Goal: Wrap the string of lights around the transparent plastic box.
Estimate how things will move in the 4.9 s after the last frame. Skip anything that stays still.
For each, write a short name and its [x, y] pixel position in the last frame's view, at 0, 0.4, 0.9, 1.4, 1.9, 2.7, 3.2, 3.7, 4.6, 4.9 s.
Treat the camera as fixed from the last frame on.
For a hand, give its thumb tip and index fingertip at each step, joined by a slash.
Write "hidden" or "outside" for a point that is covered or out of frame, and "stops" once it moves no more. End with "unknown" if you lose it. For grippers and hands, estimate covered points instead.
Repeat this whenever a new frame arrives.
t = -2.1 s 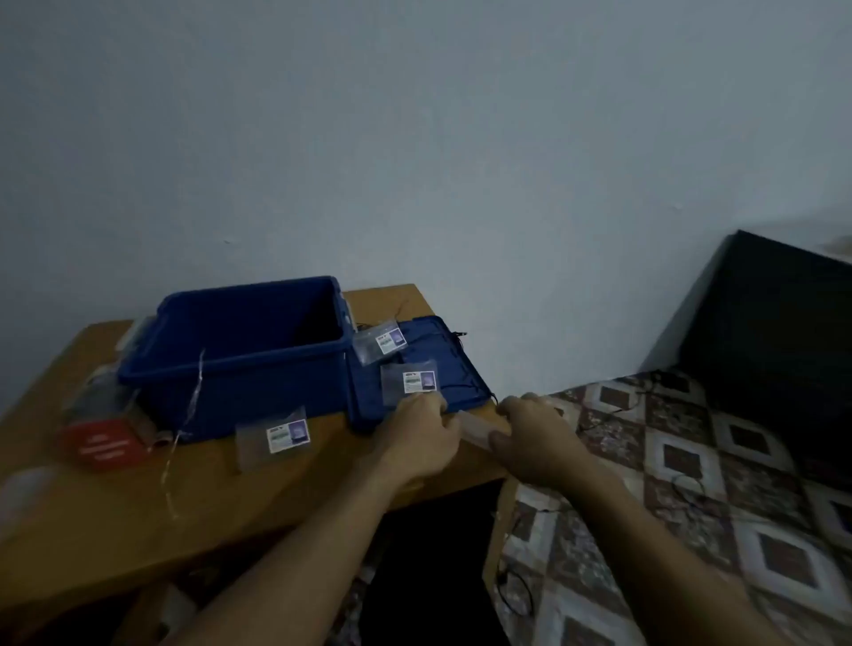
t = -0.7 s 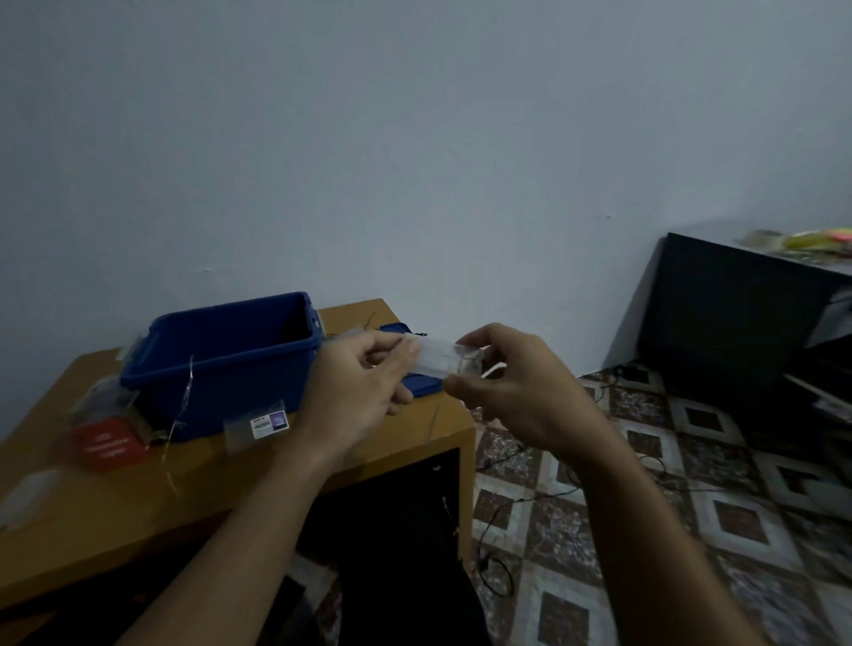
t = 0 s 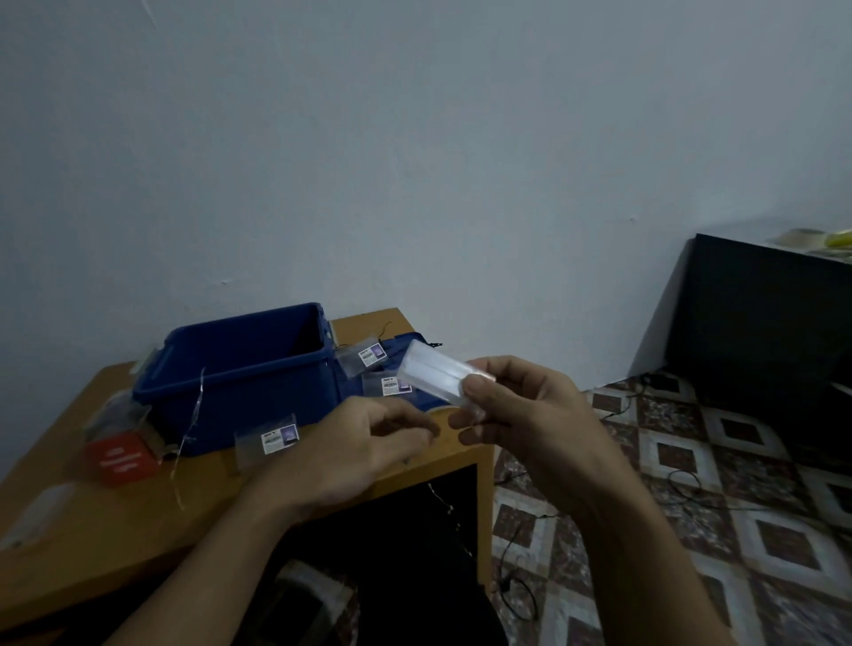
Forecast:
string lights with clear battery box: [442, 374] [435, 425] [449, 394] [447, 375] [451, 379] [444, 384] [433, 424] [446, 373] [434, 368] [433, 368]
left hand: [436, 434]/[444, 435] [408, 379]/[408, 408] [432, 375]/[445, 396] [448, 402]/[458, 418] [457, 409]/[468, 407] [443, 411]/[437, 431] [438, 364]/[441, 402] [442, 392]/[448, 401] [430, 403]/[450, 376] [428, 404]/[448, 377]
right hand: [467, 383]/[456, 381] [464, 420]/[458, 416] [461, 397]/[458, 381] [470, 380]/[464, 368] [472, 383]/[462, 379] [480, 390]/[462, 382] [452, 419]/[453, 410] [470, 379]/[474, 365] [465, 384]/[450, 359] [467, 383]/[452, 361]

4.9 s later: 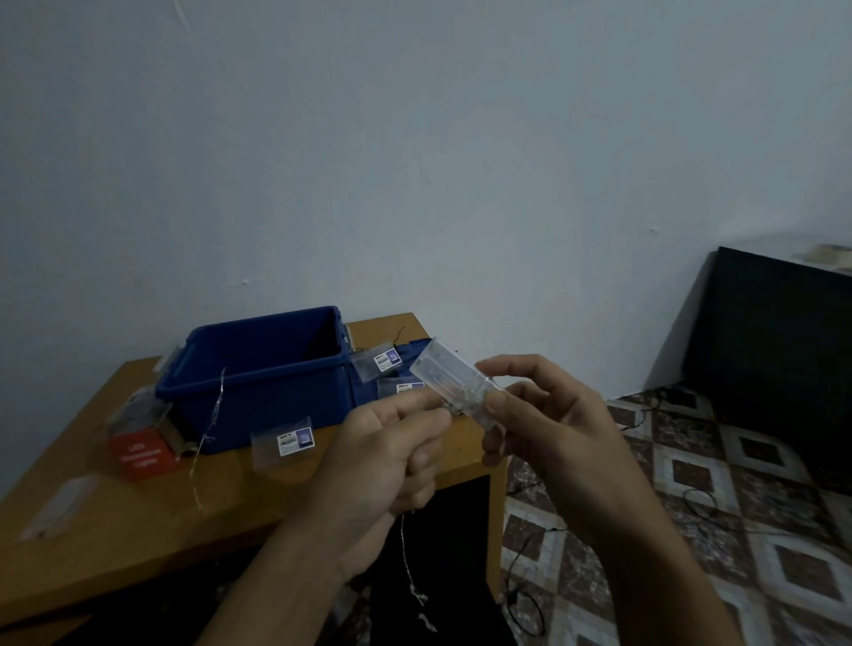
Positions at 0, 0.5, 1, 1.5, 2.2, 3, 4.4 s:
string lights with clear battery box: [455, 381] [461, 379] [444, 462] [478, 414] [467, 377] [469, 377] [434, 489]
left hand: [449, 417]/[469, 390] [450, 420]/[451, 448] [483, 401]/[446, 434] [468, 375]/[486, 393] [446, 386]/[463, 376] [446, 392]/[470, 385] [457, 402]/[425, 434]
right hand: [490, 398]/[475, 375] [492, 401]/[471, 378] [480, 454]/[458, 438] [489, 416]/[479, 393] [497, 389]/[483, 357] [500, 393]/[481, 367] [469, 470]/[448, 465]

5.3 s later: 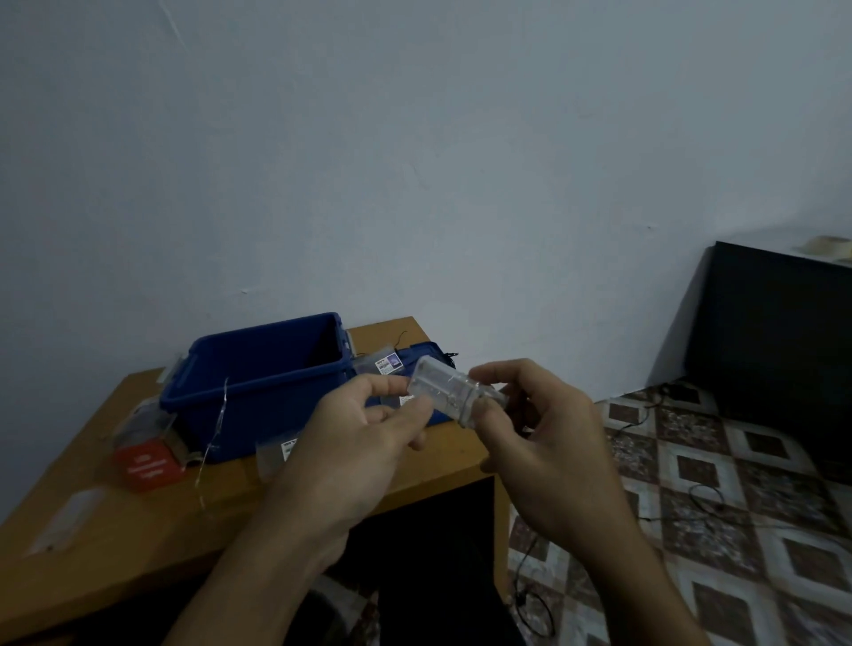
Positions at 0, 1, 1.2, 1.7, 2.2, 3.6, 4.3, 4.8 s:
string lights with clear battery box: [453, 393] [455, 390] [453, 390] [463, 378] [454, 402] [449, 388] stops
left hand: [430, 389]/[419, 376] [440, 405]/[457, 407] [438, 404]/[454, 399] [443, 407]/[451, 438] [433, 426]/[424, 456] [423, 389]/[417, 357] [422, 396]/[443, 404] [423, 399]/[436, 391]
right hand: [475, 400]/[464, 381] [485, 399]/[460, 377] [481, 398]/[455, 362] [492, 391]/[466, 356] [494, 419]/[453, 384] [480, 394]/[459, 371] [476, 408]/[449, 379] [477, 405]/[448, 374]

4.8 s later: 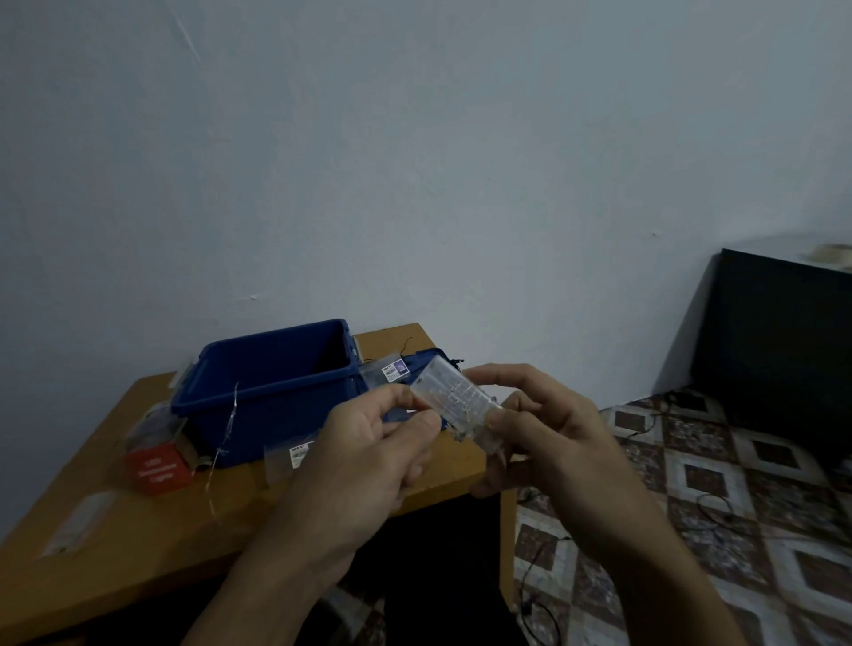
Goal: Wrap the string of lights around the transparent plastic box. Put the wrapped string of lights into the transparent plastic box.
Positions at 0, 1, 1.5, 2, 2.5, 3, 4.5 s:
string lights with clear battery box: [457, 400] [445, 482] [446, 451] [443, 448] [442, 468] [450, 485] [319, 452]
left hand: [433, 405]/[446, 397] [439, 420]/[406, 449] [427, 398]/[424, 422] [416, 413]/[398, 425] [424, 427]/[443, 433] [431, 439]/[449, 438] [278, 449]/[260, 437]
right hand: [486, 411]/[457, 381] [462, 478]/[437, 458] [459, 458]/[425, 404] [455, 451]/[417, 413] [443, 427]/[428, 441] [442, 441]/[438, 463] [320, 431]/[319, 448]

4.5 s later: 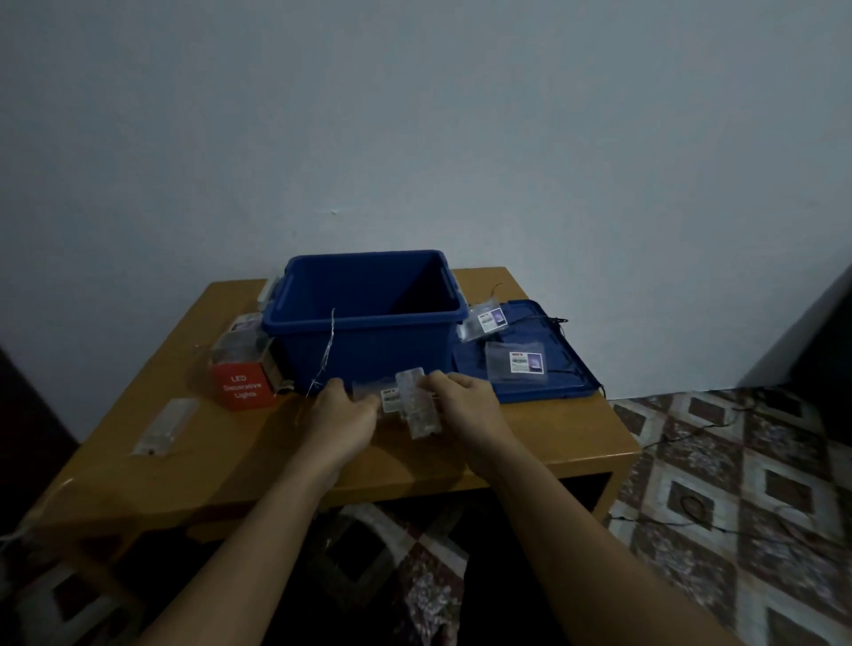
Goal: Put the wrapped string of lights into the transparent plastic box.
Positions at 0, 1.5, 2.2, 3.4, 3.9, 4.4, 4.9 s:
string lights with clear battery box: [417, 402] [405, 369] [396, 383] [393, 399] [386, 401] stops
small clear plastic bag with label: [379, 398] [395, 404] [398, 405] [393, 398] [387, 401] stops
left hand: [373, 390]/[349, 371] [379, 411]/[381, 367] [377, 409]/[382, 371] [374, 413]/[371, 378] [366, 396]/[364, 379] [364, 398]/[372, 390] [367, 404]/[376, 402]
right hand: [422, 380]/[415, 397] [426, 365]/[421, 367] [414, 378]/[413, 380] [432, 385]/[426, 387] [429, 392]/[418, 388] [425, 393]/[418, 387] [428, 400]/[419, 394]

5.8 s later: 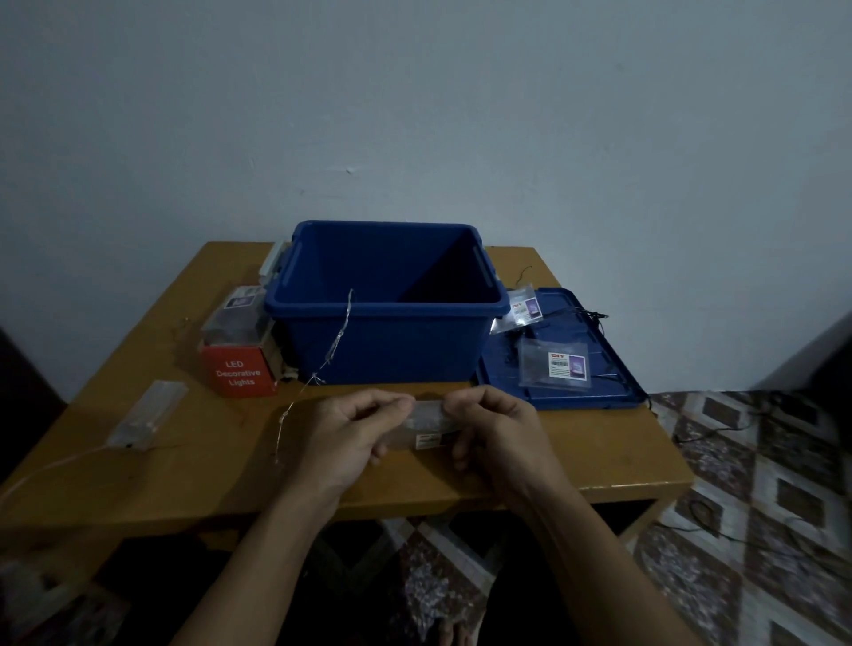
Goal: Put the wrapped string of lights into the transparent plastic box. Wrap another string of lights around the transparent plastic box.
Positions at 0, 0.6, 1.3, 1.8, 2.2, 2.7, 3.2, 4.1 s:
string lights with clear battery box: [425, 422] [428, 396] [429, 380] [423, 385] [423, 385] [423, 385] [423, 385] hidden
small clear plastic bag with label: [425, 425] [428, 398] [430, 381] [424, 386] [424, 386] [424, 386] [424, 386] hidden
string lights with clear battery box: [328, 362] [328, 362] [328, 362] [328, 362] [348, 323] [342, 268] [441, 303] [682, 498]
left hand: [404, 401]/[414, 402] [385, 384]/[395, 386] [397, 402]/[390, 366] [356, 341]/[362, 325] [347, 333]/[339, 343] [309, 300]/[323, 322] [306, 315]/[336, 355] [667, 420]/[690, 485]
right hand: [445, 402]/[445, 409] [465, 393]/[463, 381] [460, 407]/[470, 368] [430, 348]/[417, 329] [386, 279]/[349, 283] [370, 244]/[379, 242] [418, 225]/[421, 239] [730, 434]/[699, 408]

